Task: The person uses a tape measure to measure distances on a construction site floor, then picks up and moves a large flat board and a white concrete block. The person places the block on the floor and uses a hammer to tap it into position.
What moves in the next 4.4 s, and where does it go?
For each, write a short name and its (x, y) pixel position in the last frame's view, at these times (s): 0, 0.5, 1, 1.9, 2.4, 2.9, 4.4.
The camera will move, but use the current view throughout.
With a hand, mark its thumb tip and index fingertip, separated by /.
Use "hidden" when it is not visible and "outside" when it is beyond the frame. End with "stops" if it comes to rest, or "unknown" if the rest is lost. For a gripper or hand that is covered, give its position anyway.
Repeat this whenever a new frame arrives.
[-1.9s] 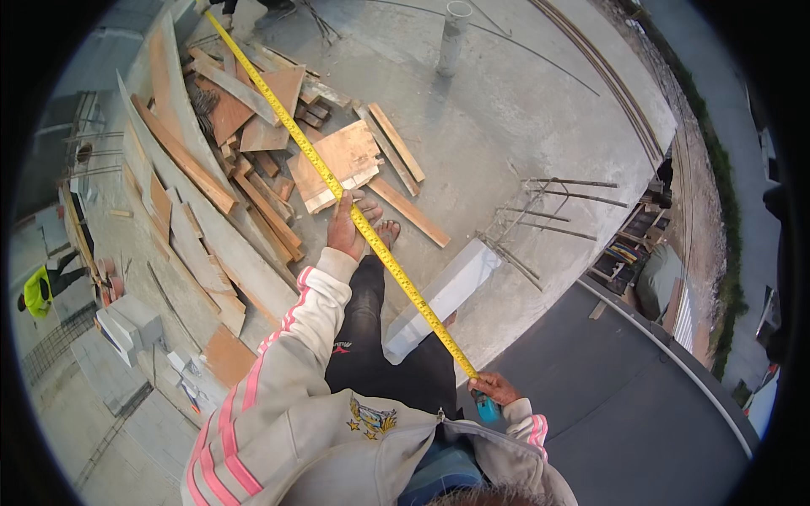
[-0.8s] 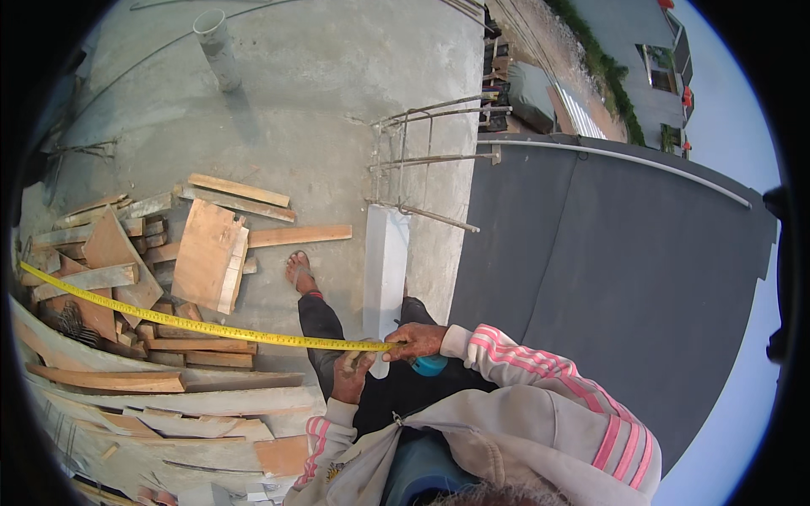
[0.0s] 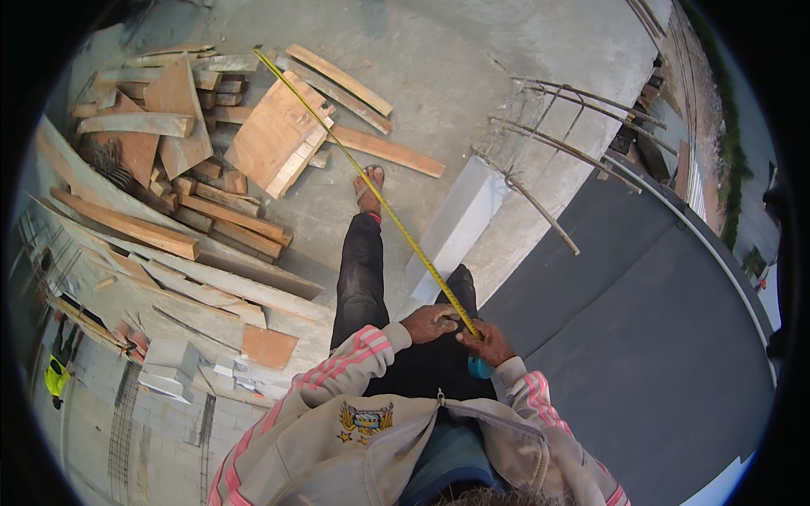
teal tape measure with yellow blade: (480, 366) (471, 375) (469, 373) (486, 347) (519, 321) (559, 259) (549, 45)
short light wooden plank: (339, 80) (339, 80) (337, 94) (215, 282) (231, 321) stops
left hand: (451, 318)/(457, 309) (377, 96)/(340, 113) (361, 120)/(334, 128) (218, 336)/(222, 322) (254, 293)/(243, 287) (253, 261)/(252, 255) (240, 58)/(242, 80)
right hand: (459, 336)/(467, 340) (462, 346)/(466, 360) (464, 339)/(464, 355) (474, 304)/(479, 321) (505, 268)/(513, 291) (526, 205)/(540, 238) (500, 18)/(527, 41)

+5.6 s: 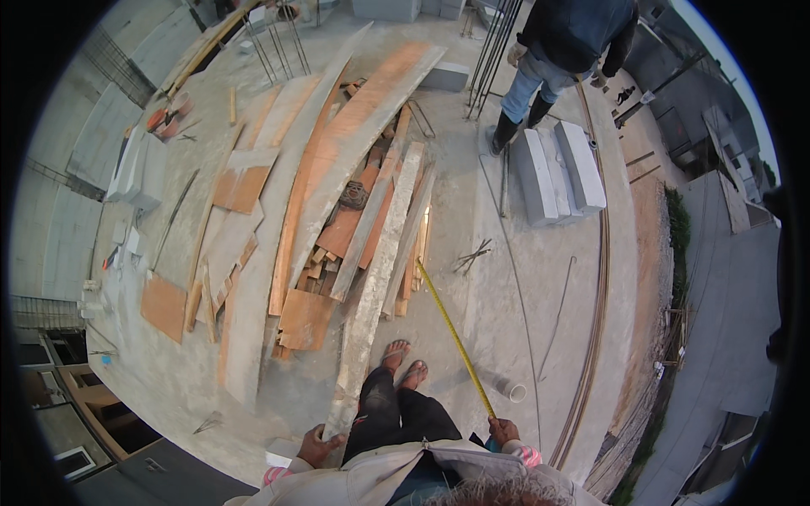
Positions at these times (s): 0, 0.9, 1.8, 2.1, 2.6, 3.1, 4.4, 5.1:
teal tape measure with yellow blade: (494, 443) (493, 449) (487, 409) (485, 407) (474, 398) (480, 403) (467, 405) (486, 406)
long cement-stained plank: (377, 272) (215, 260) stops
long tan wooden beam: hidden (450, 253) (453, 253) (444, 226) (302, 195) (288, 208) stops
pale split piece of timber: (419, 240) (419, 240) (419, 240) (419, 240) (419, 240) (428, 244) (393, 274) (253, 244)
left hand: (343, 436)/(339, 430) (348, 314)/(337, 309) (445, 314)/(428, 306) (428, 309)/(409, 301) (283, 289)/(260, 279) (429, 285)/(418, 271) (417, 275)/(409, 263) (259, 275)/(240, 267)
right hand: (491, 418)/(492, 432) (496, 417)/(494, 433) (488, 391)/(482, 404) (485, 381)/(481, 396) (467, 369)/(467, 386) (479, 379)/(477, 394) (468, 377)/(463, 392) (483, 371)/(481, 388)

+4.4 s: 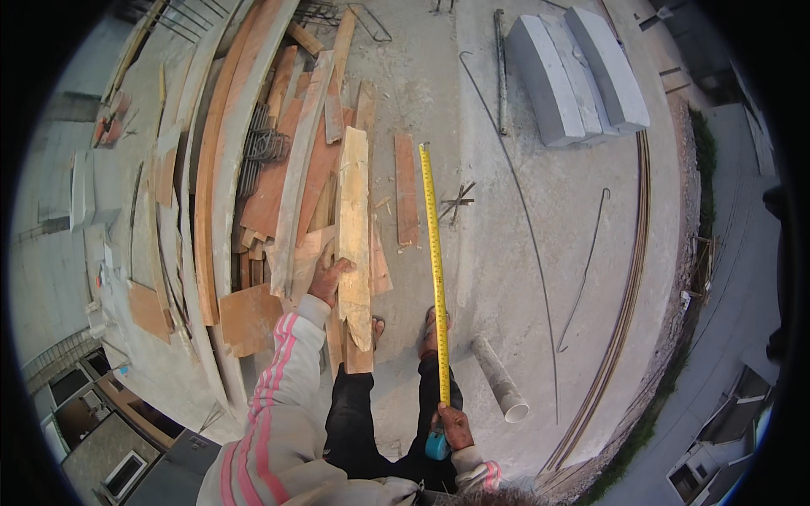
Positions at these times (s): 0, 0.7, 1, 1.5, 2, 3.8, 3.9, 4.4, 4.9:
teal tape measure with yellow blade: (437, 444) (455, 459) (480, 459) (463, 458) (454, 455) (555, 426) (566, 414) (566, 320) (558, 160)
pale split piece of timber: (356, 234) (201, 228) (163, 259) stops
squarish plywood offcut: (323, 259) (323, 259) (323, 259) (323, 259) (335, 262) (208, 197) stops
left hand: (350, 264)/(344, 239) (171, 298)/(155, 291) (299, 323)/(288, 306) (420, 233)/(394, 216) (413, 239)/(391, 218) (314, 370)/(296, 357) (323, 382)/(308, 370) (267, 273)/(261, 270) (202, 41)/(227, 51)
right hand: (441, 404)/(433, 423) (452, 416)/(452, 435) (475, 416)/(473, 435) (467, 420)/(464, 439) (464, 417)/(457, 435) (551, 415)/(545, 433) (566, 399)/(558, 417) (561, 278)/(551, 302) (543, 155)/(554, 190)

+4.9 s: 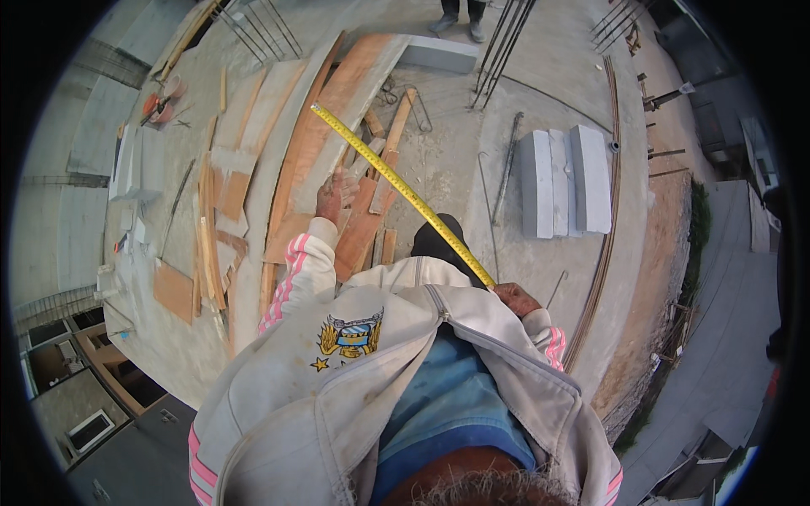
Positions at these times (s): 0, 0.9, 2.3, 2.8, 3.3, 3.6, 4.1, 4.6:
teal tape measure with yellow blade: (496, 292) (484, 89) (466, 25) (479, 20) outside (453, 3) (453, 3) (469, 8)
long orange plywood board with grey edge: (332, 126) (332, 126) (355, 108) (372, 121) (367, 110) (368, 108) (343, 29) outside
left hand: (338, 171)/(347, 175) (418, 77)/(420, 88) (349, 125)/(359, 132) (354, 153)/(360, 160) (333, 155)/(341, 160) (325, 156)/(334, 158) (336, 51)/(341, 54) outside/(375, 0)
right hand: (490, 290)/(491, 304) (448, 76)/(459, 88) (438, 11)/(446, 27) (449, 9)/(461, 18) outside/(435, 1) outside outside outside/(450, 1)

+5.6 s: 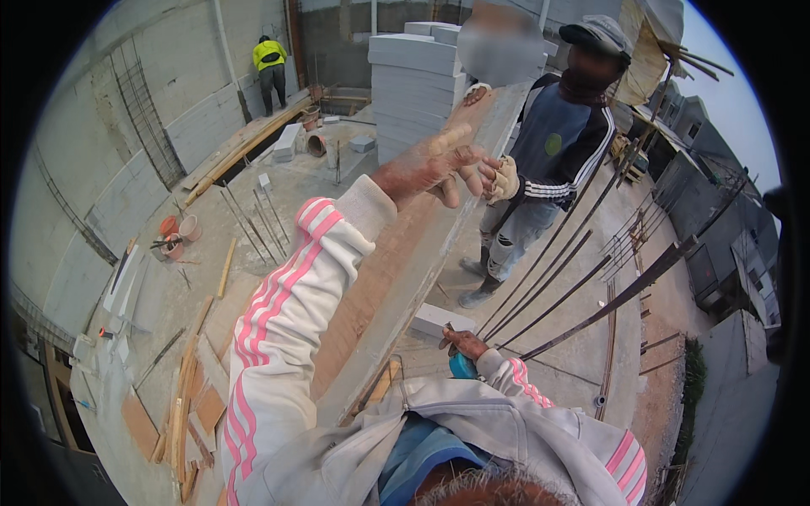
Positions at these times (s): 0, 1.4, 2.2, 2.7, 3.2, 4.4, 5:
teal tape measure with yellow blade: (462, 366) (464, 362) (465, 353) (474, 373) (465, 356) (519, 379) (440, 349)
long orange plywood board with grey edge: (399, 272) (342, 347) (310, 381) (554, 135) stops
long grey cement-coated board: (259, 375) (259, 375) (259, 375) (259, 375) (259, 375) (271, 366) (304, 352)
left hand: (476, 155)/(459, 140) (337, 411)/(350, 414) (300, 396)/(310, 396) (358, 372)/(360, 367) (354, 397)/(357, 400) (254, 404)/(263, 410) (239, 441)/(245, 444)
right hand: (443, 330)/(441, 349) (444, 349)/(451, 363) (455, 356)/(465, 366) (460, 366)/(467, 376) (441, 352)/(452, 362) (507, 378)/(515, 388) (415, 331)/(426, 337)

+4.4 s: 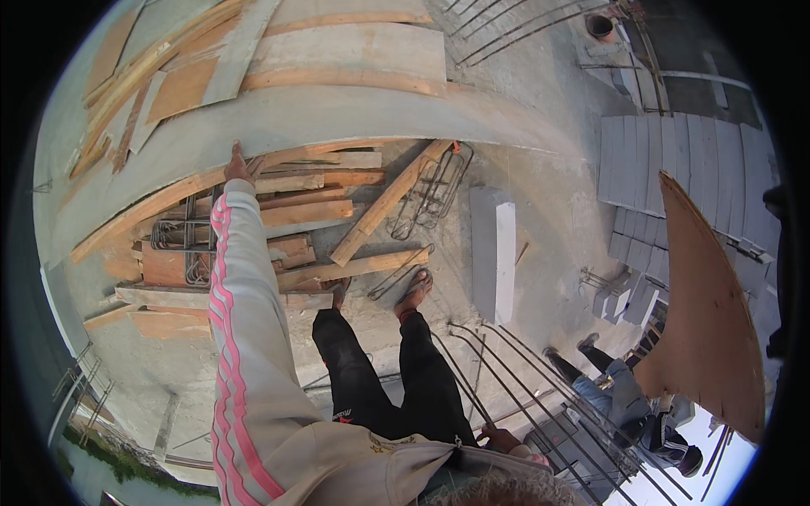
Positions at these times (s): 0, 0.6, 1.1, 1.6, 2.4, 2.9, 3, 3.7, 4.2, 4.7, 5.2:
teal tape measure with yellow blade: (487, 441) (527, 435) (620, 492) (660, 457) (668, 387) (669, 392) (668, 395) (654, 374) (663, 326) (670, 339) (665, 352)
long grey cement-coated board: (316, 118) (397, 193) (563, 307) (632, 447) (684, 362) (690, 364) (691, 368) (718, 322) (736, 248) (739, 298) (738, 319)
left hand: (237, 140)/(241, 150) (156, 217)/(163, 219) (335, 341)/(331, 321) (360, 411)/(352, 407) (592, 395)/(564, 388) (700, 347)/(680, 338) (713, 333)/(696, 325) (776, 254)/(763, 247) (767, 202)/(761, 197) (783, 262)/(782, 255) unknown
right hand: (483, 429)/(475, 440) (541, 397)/(531, 397) (662, 469)/(659, 446) (699, 438)/(696, 427) (695, 375)/(682, 374) (693, 386)/(683, 380) (690, 390)/(682, 384) (669, 378)/(661, 371) (673, 333)/(667, 324) (675, 354)/(670, 344) (668, 366)/(666, 355)

